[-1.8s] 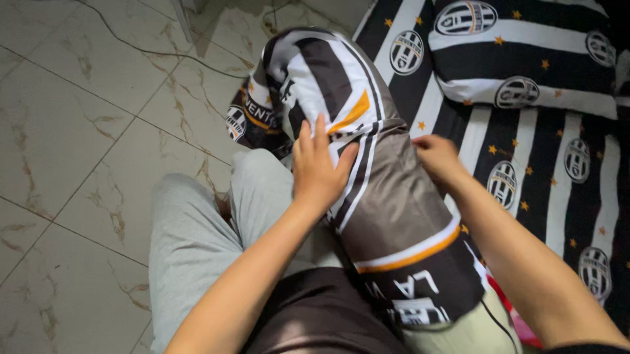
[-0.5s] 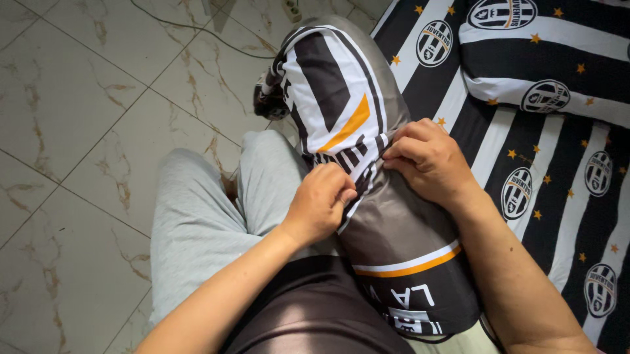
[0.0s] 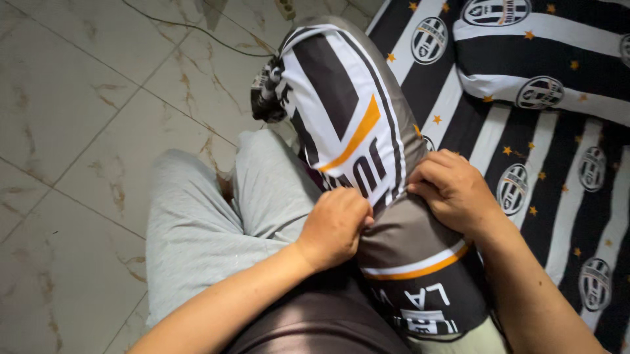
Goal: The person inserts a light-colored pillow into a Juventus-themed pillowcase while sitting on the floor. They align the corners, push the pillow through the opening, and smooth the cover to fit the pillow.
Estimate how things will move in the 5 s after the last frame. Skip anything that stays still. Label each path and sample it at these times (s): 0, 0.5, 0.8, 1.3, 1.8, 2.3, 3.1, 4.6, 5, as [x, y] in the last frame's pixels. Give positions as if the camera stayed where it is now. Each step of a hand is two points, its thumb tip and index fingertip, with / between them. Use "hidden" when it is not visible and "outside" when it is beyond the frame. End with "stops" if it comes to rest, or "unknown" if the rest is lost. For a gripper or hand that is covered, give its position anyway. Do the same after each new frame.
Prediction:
Juventus-print bolster pillowcase: [374, 175] [369, 177] [380, 176] [377, 147] [362, 150] [380, 137] [380, 147] [385, 152] [400, 150]
pale green cartoon-print bolster pillow: [468, 342] [469, 331] [482, 329] [457, 311] [455, 315] [451, 302] [441, 315] [447, 313] [458, 330]
left hand: [367, 217]/[364, 214] [320, 181]/[292, 153] [361, 178]/[337, 131] [367, 164]/[350, 124] [312, 171]/[305, 154] [341, 136]/[326, 119] [344, 162]/[335, 140] [340, 159]/[325, 136] [403, 160]/[374, 101]
right hand: [410, 188]/[415, 185] [433, 153]/[420, 147] [404, 157]/[391, 158] [440, 135]/[436, 136] [363, 162]/[359, 139] [431, 117]/[435, 115] [430, 144]/[431, 137] [444, 158]/[439, 155] [403, 163]/[397, 161]

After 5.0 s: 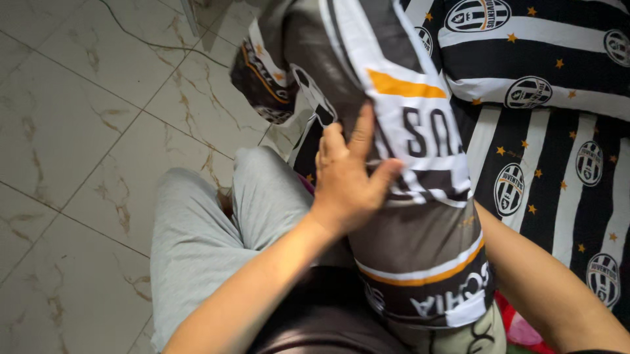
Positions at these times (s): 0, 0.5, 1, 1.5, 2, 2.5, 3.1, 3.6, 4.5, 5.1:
Juventus-print bolster pillowcase: [394, 157] [374, 151] [362, 160] [374, 155] [398, 164] [354, 164] [347, 163] [343, 164] [373, 169] [377, 167]
pale green cartoon-print bolster pillow: [463, 337] [448, 314] [441, 310] [462, 309] [499, 325] [447, 306] [441, 312] [440, 312] [451, 317] [452, 322]
left hand: [395, 169]/[362, 114] [334, 166]/[325, 138] [338, 181]/[334, 177] [355, 185]/[350, 168] [413, 109]/[408, 105] [345, 160]/[335, 134] [336, 181]/[330, 179] [365, 218]/[359, 217] [373, 211]/[366, 198] [348, 228]/[349, 223]
right hand: [400, 169]/[395, 168] [426, 157]/[426, 132] [397, 152]/[401, 148] [436, 154]/[433, 155] [407, 165]/[402, 167] [393, 162]/[388, 141] [374, 154]/[376, 148] [378, 175]/[372, 162] [424, 183]/[426, 192] [431, 171]/[433, 178]

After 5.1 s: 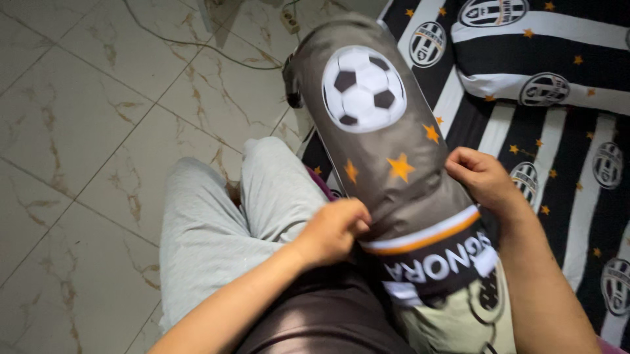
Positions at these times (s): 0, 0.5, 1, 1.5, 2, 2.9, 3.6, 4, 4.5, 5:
Juventus-print bolster pillowcase: [392, 162] [388, 190] [391, 194] [383, 193] [380, 193] [373, 187] [374, 189] [374, 189] [390, 192] [385, 198]
pale green cartoon-print bolster pillow: [463, 320] [467, 325] [481, 328] [481, 322] [466, 326] [475, 323] [479, 319] hidden hidden hidden
left hand: [361, 222]/[362, 217] [366, 233]/[363, 230] [383, 254]/[380, 248] [307, 165]/[295, 148] [312, 158]/[310, 157] [316, 142]/[310, 133] [322, 145]/[319, 144] [327, 150]/[322, 150] [359, 184]/[355, 179] [320, 164]/[315, 166]
right hand: [446, 169]/[448, 175] [452, 186]/[453, 194] [451, 158]/[451, 167] [379, 111]/[376, 103] [382, 102]/[384, 106] [392, 119]/[391, 102] [347, 124]/[352, 116] [362, 136]/[369, 131] [392, 172]/[400, 173] [389, 177]/[395, 172]

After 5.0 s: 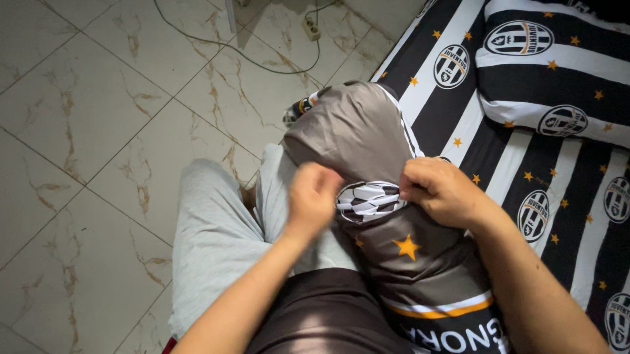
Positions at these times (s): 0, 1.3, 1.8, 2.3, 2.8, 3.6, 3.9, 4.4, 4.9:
Juventus-print bolster pillowcase: [399, 216] [388, 217] [384, 213] [381, 218] [392, 217] [408, 210] [405, 209] stops
left hand: [335, 177]/[329, 178] [311, 102]/[305, 102] [345, 144]/[332, 116] [323, 137]/[314, 123] [299, 142]/[289, 111] [373, 185]/[367, 166] [373, 169]/[367, 167] [377, 165]/[370, 164] [369, 166]/[363, 167]
right hand: [404, 196]/[411, 192] [376, 218]/[383, 215] [382, 222]/[387, 222] [424, 145]/[416, 138] [440, 189]/[427, 179] [431, 171]/[432, 154] [403, 171]/[404, 155] [406, 158]/[411, 157] [416, 151]/[416, 147]

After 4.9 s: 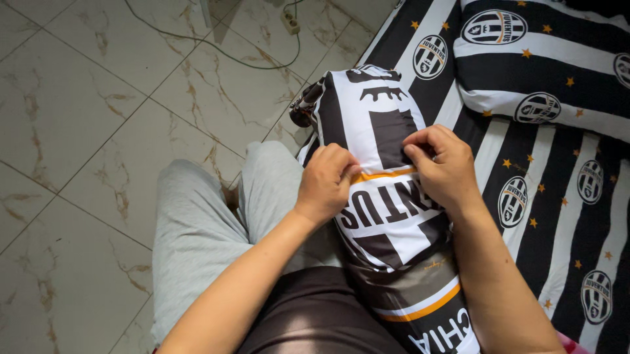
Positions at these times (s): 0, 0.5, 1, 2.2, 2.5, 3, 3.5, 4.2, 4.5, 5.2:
Juventus-print bolster pillowcase: [394, 206] [393, 206] [384, 210] [374, 208] [371, 209] [372, 208] [375, 208] [386, 207] [382, 212] [393, 208]
left hand: [359, 166]/[353, 167] [364, 196]/[366, 194] [360, 225]/[355, 222] [299, 166]/[296, 163] [297, 150]/[291, 146] [301, 130]/[295, 127] [329, 129]/[325, 129] [332, 151]/[325, 155] [336, 171]/[328, 172] [331, 189]/[323, 176]
right hand: [406, 150]/[406, 145] [405, 190]/[406, 172] [399, 162]/[399, 157] [369, 119]/[363, 101] [345, 116]/[350, 113] [356, 113]/[362, 115] [366, 120]/[367, 114] [382, 143]/[382, 141] [382, 151]/[383, 150] [418, 145]/[414, 126]

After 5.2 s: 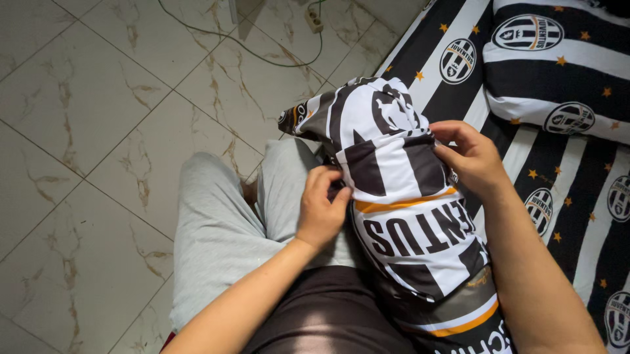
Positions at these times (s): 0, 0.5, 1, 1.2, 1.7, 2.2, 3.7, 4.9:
Juventus-print bolster pillowcase: [408, 211] [412, 213] [404, 215] [402, 213] [402, 218] [406, 221] [431, 214] [405, 211]
left hand: [346, 189]/[338, 177] [354, 222]/[359, 217] [359, 213]/[351, 204] [373, 207]/[368, 205] [387, 238]/[380, 234] [387, 230]/[380, 228] [359, 190]/[346, 163] [387, 197]/[380, 195]
right hand: [436, 148]/[433, 130] [436, 154]/[431, 141] [418, 144]/[419, 144] [418, 146]/[416, 142] [412, 203]/[414, 193] [436, 221]/[438, 217] [474, 187]/[470, 186] [404, 171]/[408, 160]

